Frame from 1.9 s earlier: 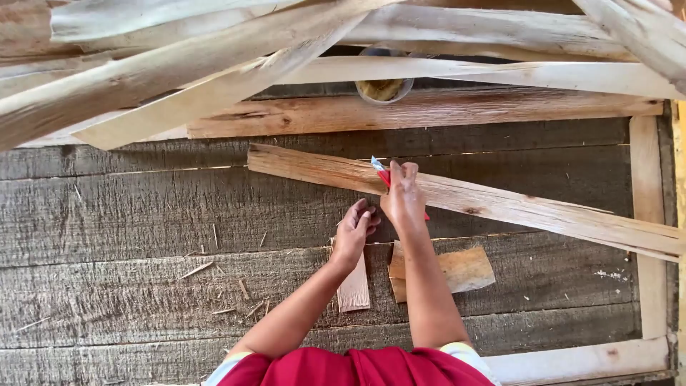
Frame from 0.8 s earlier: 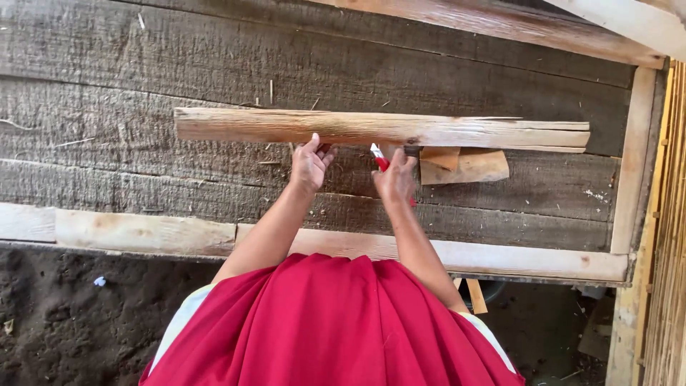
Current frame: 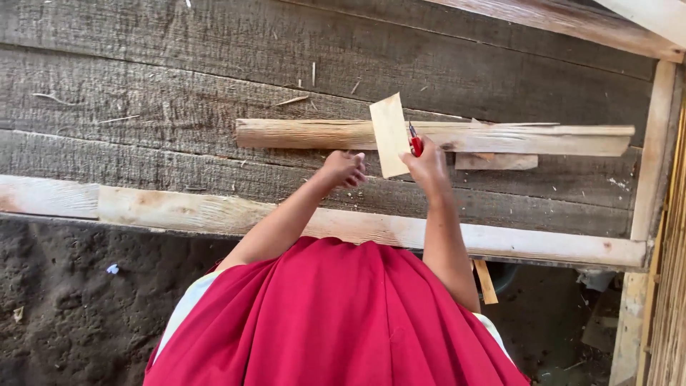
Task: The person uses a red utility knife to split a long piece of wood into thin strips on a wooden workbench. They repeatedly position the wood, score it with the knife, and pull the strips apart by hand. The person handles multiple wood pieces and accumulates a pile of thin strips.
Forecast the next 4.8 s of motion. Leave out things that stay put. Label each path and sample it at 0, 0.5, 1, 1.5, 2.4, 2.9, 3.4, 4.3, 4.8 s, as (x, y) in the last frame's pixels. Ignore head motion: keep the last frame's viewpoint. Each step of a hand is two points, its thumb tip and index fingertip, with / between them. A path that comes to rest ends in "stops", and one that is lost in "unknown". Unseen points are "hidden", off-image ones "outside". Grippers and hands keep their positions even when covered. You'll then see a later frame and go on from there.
red utility knife: (416, 145) (369, 148) (367, 156) (390, 147) (378, 151) (339, 159) (344, 155) (346, 136) (344, 133)
long wood veneer strip: (437, 137) (433, 135) (435, 133) (435, 136) (472, 130) (479, 128) stops
pale rectangular veneer piece: (390, 135) (356, 135) (350, 135) (354, 130) (347, 120) (311, 132) stops
left hand: (364, 154)/(362, 168) (334, 144)/(330, 121) (351, 148)/(348, 123) (329, 149)/(329, 121) (307, 133)/(301, 133) (309, 144)/(308, 124) (312, 149)/(309, 127) (317, 157)/(314, 127) (316, 157)/(315, 125)
right hand: (405, 157)/(409, 148) (357, 154)/(368, 132) (355, 165)/(362, 136) (375, 150)/(378, 136) (362, 146)/(369, 137) (319, 159)/(325, 149) (330, 158)/(332, 153) (330, 155)/(346, 127) (328, 154)/(345, 127)

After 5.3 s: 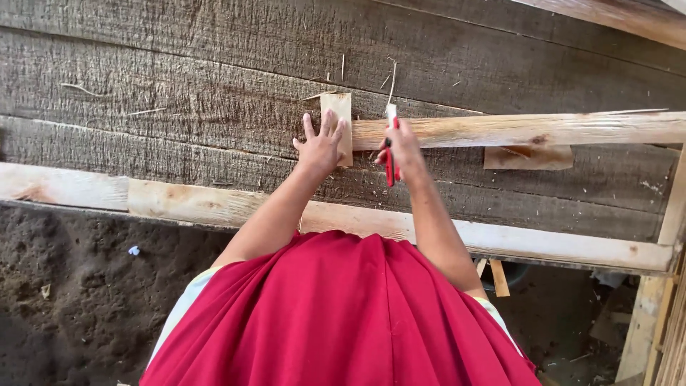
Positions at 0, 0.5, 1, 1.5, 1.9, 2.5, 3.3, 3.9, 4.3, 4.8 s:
red utility knife: (390, 148) (367, 138) (357, 132) (353, 136) (354, 162) (355, 132) (356, 164) (355, 130) (355, 135) (356, 157)
right hand: (388, 130)/(386, 127) (358, 146)/(366, 142) (346, 145)/(357, 139) (349, 153)/(356, 146) (351, 168)/(356, 170) (348, 143)/(358, 137) (347, 179)/(357, 175) (347, 142)/(357, 137) (349, 147)/(357, 140) (356, 174)/(359, 166)

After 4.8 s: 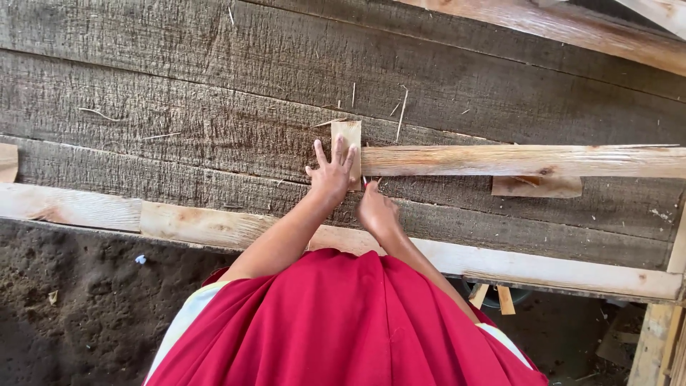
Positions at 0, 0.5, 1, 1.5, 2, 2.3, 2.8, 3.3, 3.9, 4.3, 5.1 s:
red utility knife: (367, 187) (367, 159) (364, 168) (367, 197) (365, 159) (365, 165) (366, 183) (372, 172) (367, 162) (365, 194) (376, 200)
long wood veneer strip: (523, 161) (523, 161) (523, 161) (523, 161) (523, 161) (523, 161) (523, 161) (523, 161) (523, 161) (519, 232) (512, 249)
right hand: (366, 204)/(369, 195) (359, 173)/(366, 167) (360, 184)/(367, 174) (368, 208)/(374, 200) (357, 170)/(367, 163) (355, 181)/(367, 169) (363, 202)/(366, 193) (366, 181)/(376, 178) (358, 177)/(368, 166) (372, 183)/(364, 204) (377, 219)/(386, 188)

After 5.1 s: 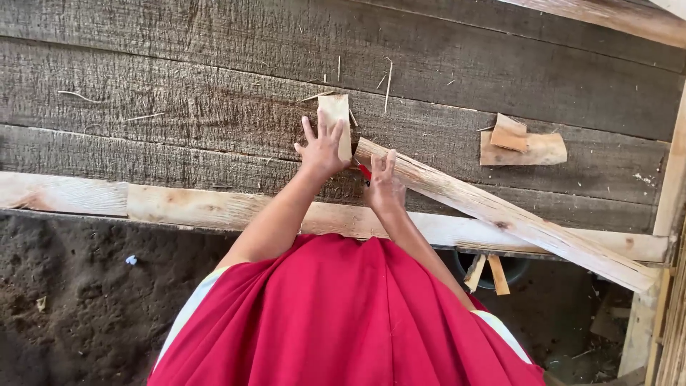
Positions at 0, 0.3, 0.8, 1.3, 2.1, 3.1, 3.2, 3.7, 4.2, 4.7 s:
red utility knife: (366, 173) (370, 170) (378, 159) (372, 185) (384, 184) (387, 181) (387, 180) (412, 164) (408, 159) (394, 168)
long wood veneer strip: (502, 214) (502, 216) (503, 217) (503, 197) (508, 179) (515, 171) (516, 171) (538, 132) (534, 124) (523, 149)
pale rectangular veneer piece: (336, 127) (353, 124) (340, 125) stops
left hand: (349, 164)/(340, 123) (321, 159)/(336, 127) (341, 168)/(344, 160) (338, 159)/(341, 155) (338, 157)/(339, 157) (340, 164)/(332, 172) (341, 165)/(333, 173) (340, 165)/(345, 165) (348, 156)/(356, 154) (344, 160)/(339, 159)
right hand: (367, 192)/(375, 161) (384, 187)/(378, 152) (378, 174)/(378, 157) (357, 189)/(361, 187) (377, 164)/(385, 172) (376, 165)/(386, 166) (376, 164)/(388, 165) (399, 152)/(409, 147) (393, 146)/(405, 141) (383, 153)/(393, 151)

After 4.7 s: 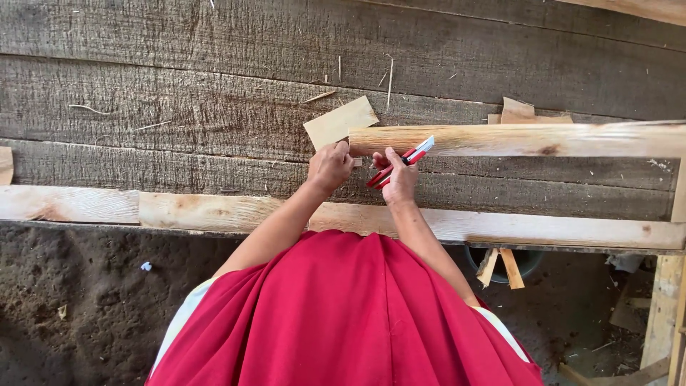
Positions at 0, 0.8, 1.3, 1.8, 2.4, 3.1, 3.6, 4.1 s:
red utility knife: (400, 164) (411, 160) (419, 156) (419, 152) (378, 177) (407, 180) (425, 152) (354, 146)
long wood veneer strip: (531, 139) (543, 114) (550, 119) (552, 121) (491, 92) (493, 91) (432, 96) (439, 94)
pale rectangular veneer piece: (341, 122) (351, 107) (378, 118) (373, 156) (331, 97) (388, 169) (407, 141) (351, 126)
narrow wood offcut: (357, 162) (357, 162) (375, 175) (391, 188) (421, 180) stops
left hand: (349, 158)/(344, 158) (333, 139)/(329, 119) (377, 164)/(368, 157) (369, 174)/(372, 154) (321, 135)/(321, 121) (329, 141)/(312, 129) (259, 132)/(262, 121) (326, 140)/(327, 113)
right hand: (388, 150)/(398, 147) (395, 148)/(407, 146) (406, 140)/(417, 137) (405, 139)/(417, 135) (358, 179)/(363, 171) (390, 180)/(396, 170) (406, 153)/(417, 143) (343, 162)/(362, 127)

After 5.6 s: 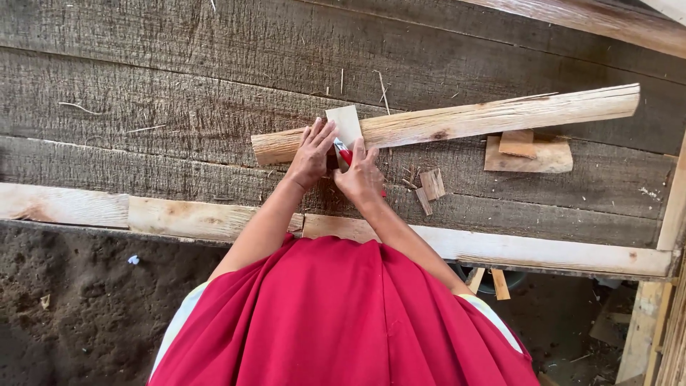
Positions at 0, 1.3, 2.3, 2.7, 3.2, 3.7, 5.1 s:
red utility knife: (347, 157) (384, 162) (389, 155) (387, 153) (400, 143) (381, 134) (389, 176)
pale rectangular veneer piece: (345, 133) (353, 137) (358, 135) stops
left hand: (325, 150)/(339, 129) (357, 154)/(355, 128) (363, 152)/(360, 124) (363, 152)/(359, 124) (363, 151)/(359, 122) (364, 153)/(360, 126) (365, 159)/(362, 126)
right hand: (336, 175)/(358, 140) (368, 165)/(375, 156) (375, 164)/(378, 159) (370, 165)/(377, 163) (390, 142)/(399, 136) (369, 143)/(382, 138) (380, 182)/(389, 178)

